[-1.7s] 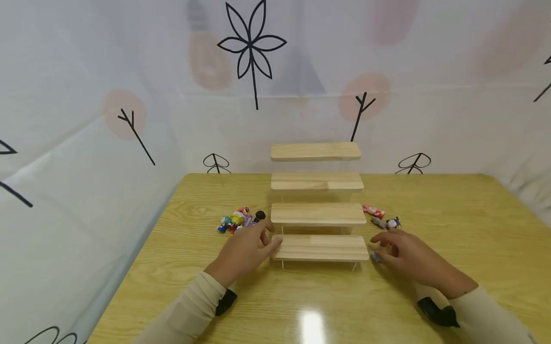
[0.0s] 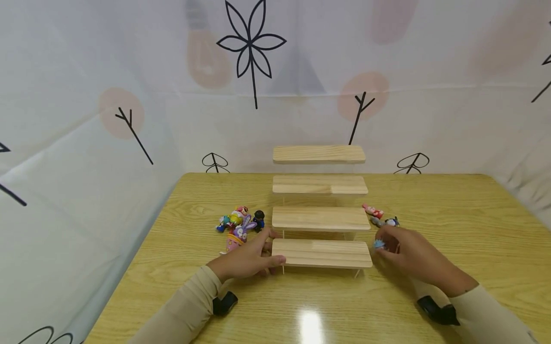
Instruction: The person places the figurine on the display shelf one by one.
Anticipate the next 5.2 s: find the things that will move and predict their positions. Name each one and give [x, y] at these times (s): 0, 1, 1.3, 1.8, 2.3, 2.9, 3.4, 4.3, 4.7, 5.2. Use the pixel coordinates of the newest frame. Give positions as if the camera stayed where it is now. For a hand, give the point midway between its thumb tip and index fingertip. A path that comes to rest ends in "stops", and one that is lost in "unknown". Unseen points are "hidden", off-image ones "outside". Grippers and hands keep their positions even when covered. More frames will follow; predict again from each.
small light blue figurine: [379, 245] [376, 228] [365, 225] [344, 213] [322, 199] [304, 182] [294, 180] [285, 179] stops
right hand: [383, 249] [382, 231] [372, 229] [350, 217] [328, 203] [309, 186] [298, 183] [288, 183] [289, 181] [313, 197]

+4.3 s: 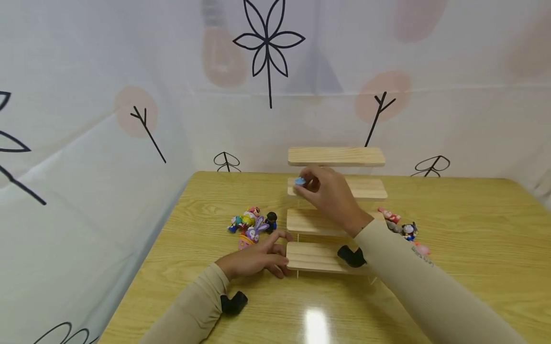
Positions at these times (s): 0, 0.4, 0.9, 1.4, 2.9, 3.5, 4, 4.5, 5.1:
pink Piglet figurine: [389, 216] [389, 216] [389, 216] [389, 216] [389, 216] [390, 216] [392, 224] stops
right hand: [304, 185] [305, 184] [330, 201] [372, 219] [398, 212] [398, 217] [396, 226] stops

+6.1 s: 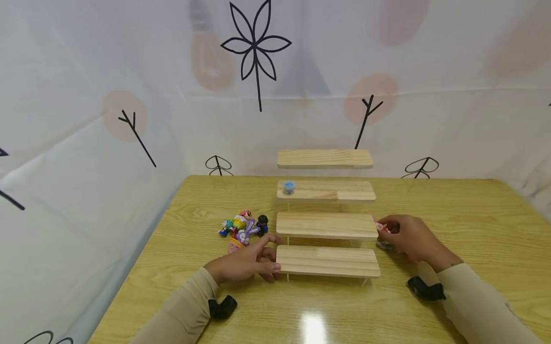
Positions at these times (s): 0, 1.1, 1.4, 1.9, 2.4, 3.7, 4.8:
pink Piglet figurine: [382, 227] [392, 196] [392, 194] [383, 194] [368, 185] [320, 174] [306, 180]
right hand: [385, 229] [399, 198] [399, 197] [391, 197] [376, 184] [325, 172] [311, 180]

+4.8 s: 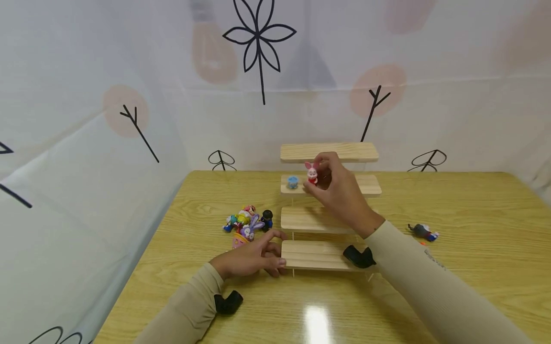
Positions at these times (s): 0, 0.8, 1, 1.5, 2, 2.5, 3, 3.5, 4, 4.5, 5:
right hand: [317, 174] [315, 173] [316, 173] [346, 184] [371, 208] [387, 214] [417, 217] [433, 209] [433, 217] [431, 222] [431, 230]

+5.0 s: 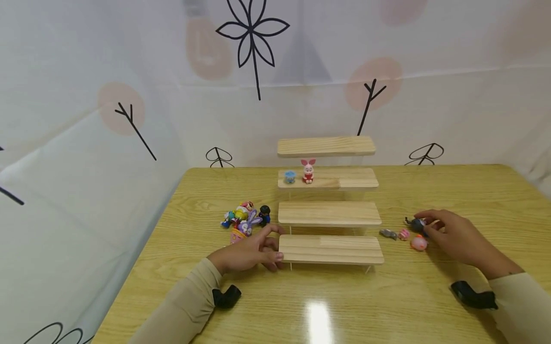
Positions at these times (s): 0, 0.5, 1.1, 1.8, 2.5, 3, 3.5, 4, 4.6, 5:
black-hooded Kuromi figurine: [418, 226] [416, 227] [415, 228] [418, 227] [420, 217] [418, 212] [414, 209] [402, 205] [386, 199] [374, 190]
right hand: [427, 224] [424, 226] [424, 225] [424, 226] [422, 217] [422, 213] [418, 211] [406, 209] [391, 202] [380, 193]

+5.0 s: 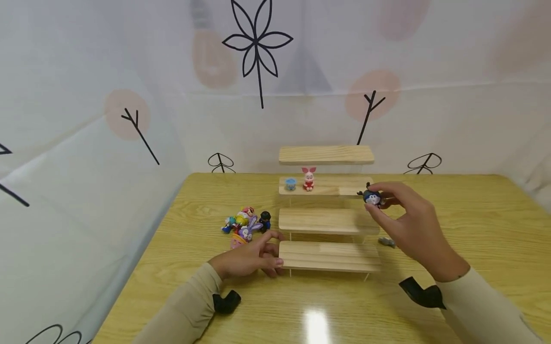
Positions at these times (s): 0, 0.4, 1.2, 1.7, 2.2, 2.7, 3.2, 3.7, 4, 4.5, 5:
black-hooded Kuromi figurine: [373, 198] [361, 191] [342, 179] [335, 178] [332, 178] stops
right hand: [378, 200] [367, 191] [348, 179] [341, 177] [338, 177] [335, 178] [334, 179] [337, 179] [351, 175] [377, 178] [396, 191]

